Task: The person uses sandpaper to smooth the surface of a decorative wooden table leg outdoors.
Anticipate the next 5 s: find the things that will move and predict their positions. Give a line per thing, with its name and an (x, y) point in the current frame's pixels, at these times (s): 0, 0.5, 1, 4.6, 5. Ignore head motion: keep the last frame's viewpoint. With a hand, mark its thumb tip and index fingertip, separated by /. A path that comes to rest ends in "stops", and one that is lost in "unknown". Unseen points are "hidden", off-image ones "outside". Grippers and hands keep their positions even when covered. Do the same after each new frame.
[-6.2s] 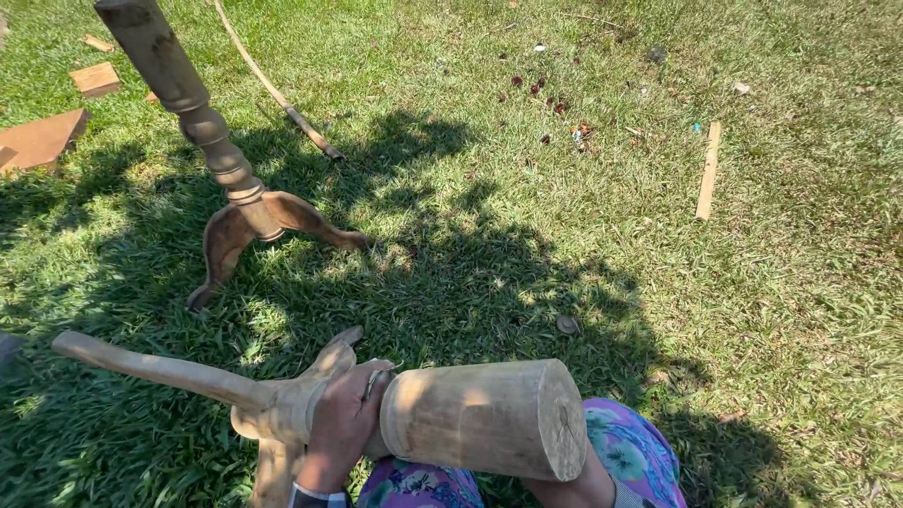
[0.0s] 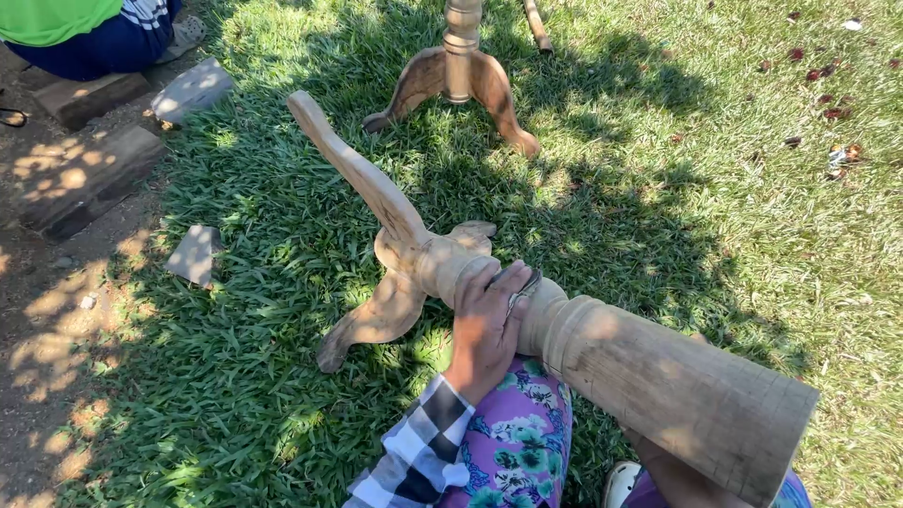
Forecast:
folded dark sandpaper: (523, 291) (437, 317) (520, 310) (475, 305) (487, 306)
left hand: (518, 305)/(522, 271) (425, 329)/(439, 325) (512, 333)/(516, 304) (483, 316)/(476, 314) (494, 311)/(489, 310)

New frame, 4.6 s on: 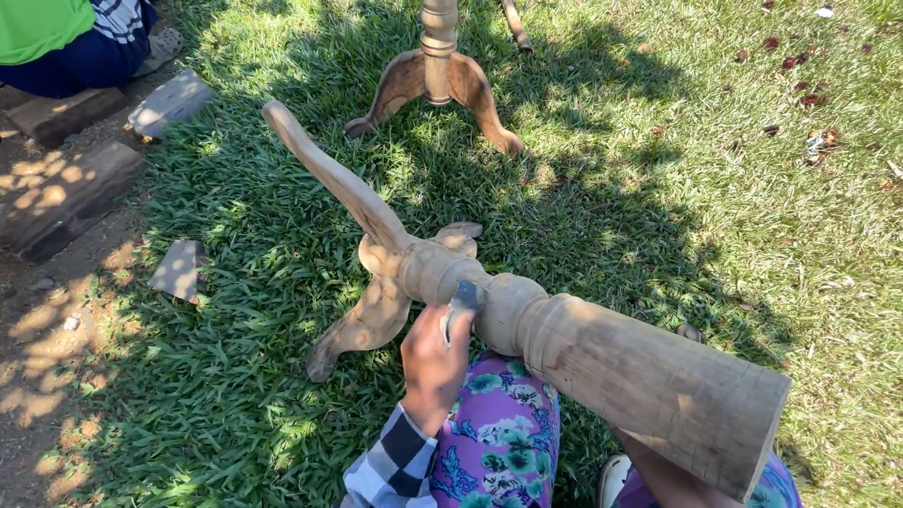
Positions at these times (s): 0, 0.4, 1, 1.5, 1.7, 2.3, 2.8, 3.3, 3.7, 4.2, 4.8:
folded dark sandpaper: (461, 302) (473, 302) (474, 291) (475, 303) (487, 278) (473, 289) (478, 316) (701, 418) (698, 416) (731, 414) (643, 327)
left hand: (469, 313)/(463, 311) (480, 307)/(474, 306) (475, 301)/(470, 304) (476, 313)/(468, 313) (488, 290)/(474, 295) (476, 301)/(465, 302) (475, 335)/(476, 307) (659, 430)/(666, 368) (678, 438)/(675, 365) (734, 483)/(707, 358) (688, 359)/(639, 334)

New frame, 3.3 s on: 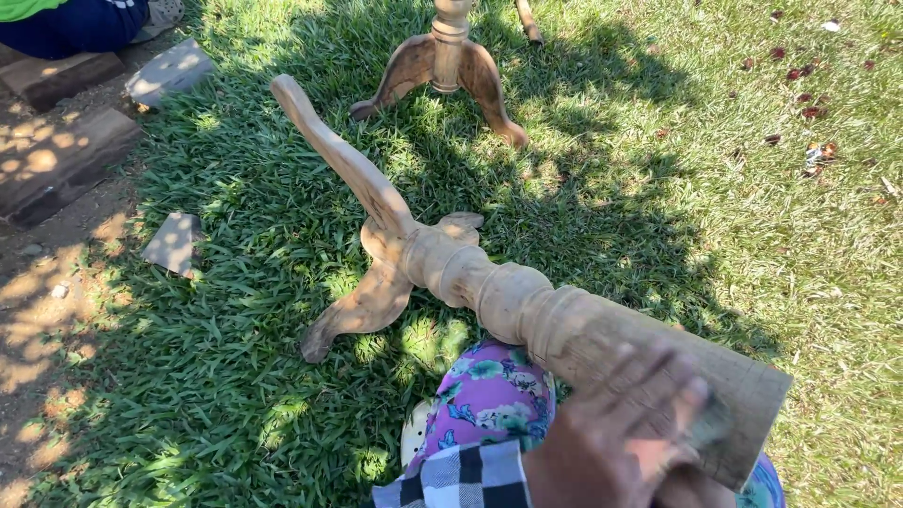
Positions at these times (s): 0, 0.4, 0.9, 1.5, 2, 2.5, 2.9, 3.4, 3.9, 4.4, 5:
folded dark sandpaper: (708, 421) (705, 419) (741, 417) (651, 328) (652, 331) (636, 330) (624, 329) (698, 410) (673, 416) (639, 374) (729, 403)
left hand: (664, 431)/(676, 369) (683, 440)/(685, 367) (741, 485)/(718, 362) (697, 362)/(645, 335) (689, 367)/(628, 336) (718, 470)/(666, 329) (640, 409)/(615, 310) (653, 422)/(686, 383) (626, 416)/(660, 388) (624, 381)/(644, 340) (685, 410)/(707, 358)
right hand: (702, 373)/(657, 343) (716, 397)/(674, 368) (715, 410)/(684, 373) (727, 402)/(683, 372) (721, 400)/(679, 369) (722, 404)/(679, 370) (722, 391)/(670, 360) (711, 403)/(672, 367) (699, 409)/(657, 377) stops

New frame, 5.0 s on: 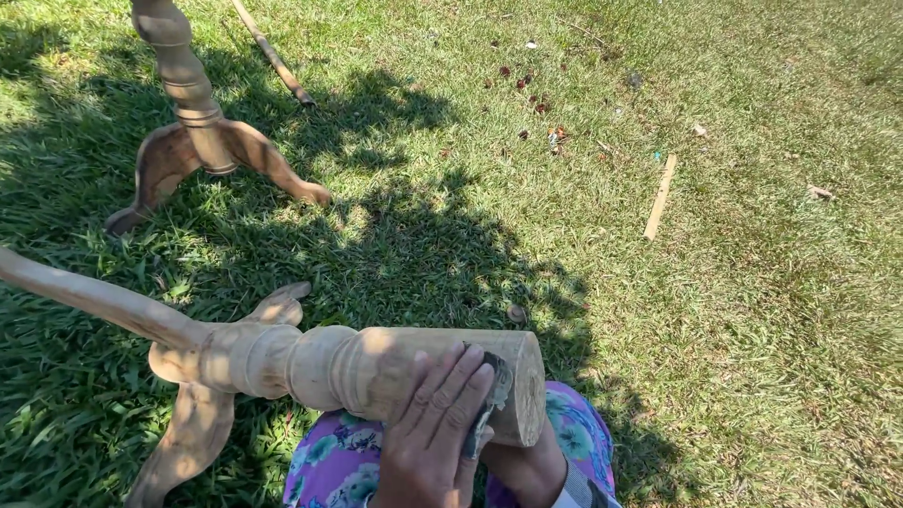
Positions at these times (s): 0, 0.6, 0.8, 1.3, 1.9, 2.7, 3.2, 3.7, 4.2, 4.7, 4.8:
folded dark sandpaper: (492, 388) (441, 326) (464, 327) (489, 348) (493, 394) (408, 390) (399, 389) (406, 379) (449, 359) (485, 331) (495, 332)
left hand: (465, 412)/(464, 358) (440, 325)/(434, 328) (459, 331)/(445, 341) (471, 361)/(465, 329) (484, 424)/(477, 365) (407, 414)/(395, 366) (402, 425)/(395, 376) (408, 412)/(397, 366) (435, 381)/(431, 339) (469, 339)/(461, 330) (480, 337)/(475, 331)

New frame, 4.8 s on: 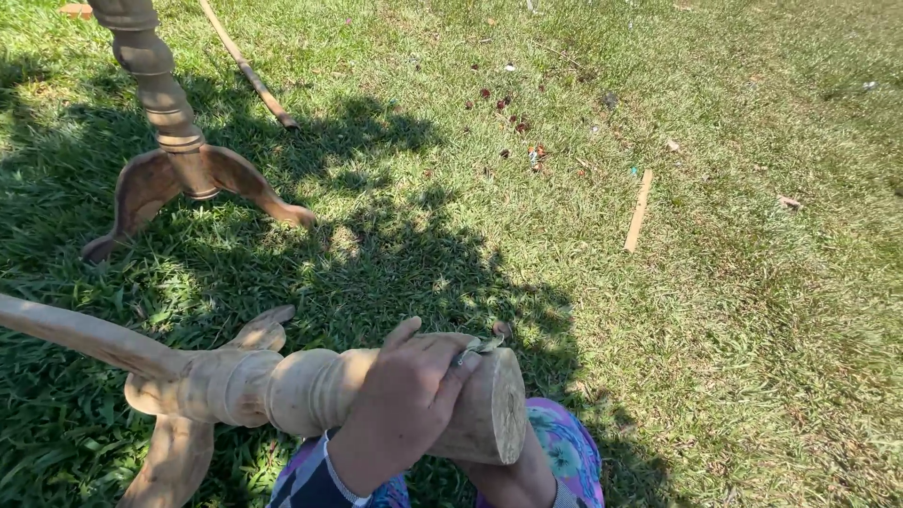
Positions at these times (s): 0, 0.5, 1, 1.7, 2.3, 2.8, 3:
folded dark sandpaper: (477, 349) (448, 360) (423, 380) (391, 403) (399, 418) (417, 423) (414, 430)
left hand: (461, 355)/(458, 348) (428, 374)/(434, 346) (420, 414)/(415, 361) (391, 429)/(372, 379) (401, 446)/(391, 398) (409, 448)/(398, 396) (410, 456)/(403, 403)

